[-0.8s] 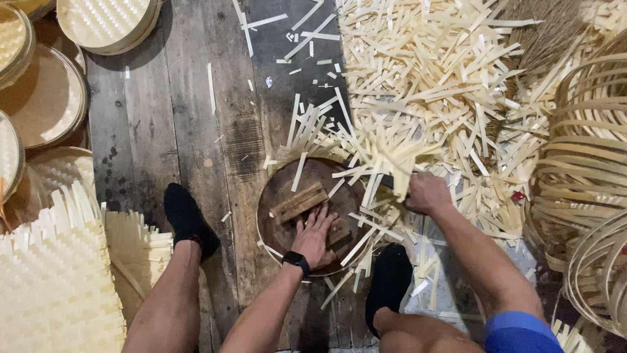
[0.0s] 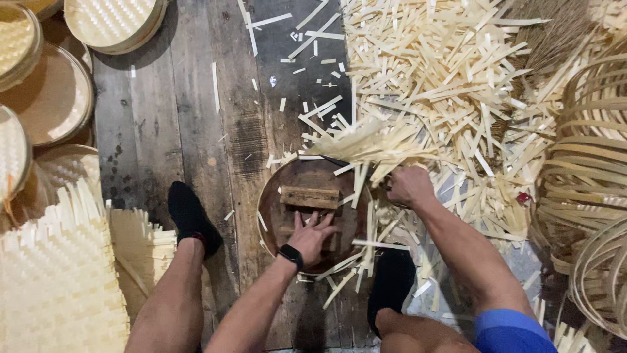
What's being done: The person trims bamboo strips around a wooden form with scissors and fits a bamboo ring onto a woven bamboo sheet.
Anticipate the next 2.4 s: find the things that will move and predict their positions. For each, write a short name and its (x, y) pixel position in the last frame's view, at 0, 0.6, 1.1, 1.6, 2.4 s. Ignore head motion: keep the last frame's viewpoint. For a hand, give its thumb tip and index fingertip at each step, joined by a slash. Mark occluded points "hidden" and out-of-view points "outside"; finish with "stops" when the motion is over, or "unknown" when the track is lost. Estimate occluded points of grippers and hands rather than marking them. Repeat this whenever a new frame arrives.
black scissors: (361, 169) (383, 181) (377, 180) (373, 181) (470, 117)
bunch of bamboo strip trimmings: (377, 145) (395, 157) (394, 152) (396, 155) (468, 61)
left hand: (312, 246)/(336, 228) (311, 255)/(323, 230) (349, 228)/(304, 196) (347, 243)/(314, 196) (352, 208)/(317, 179)
right hand: (401, 189)/(406, 184) (408, 195)/(412, 194) (408, 199)/(417, 197) (400, 194)/(407, 190) (458, 136)/(469, 150)

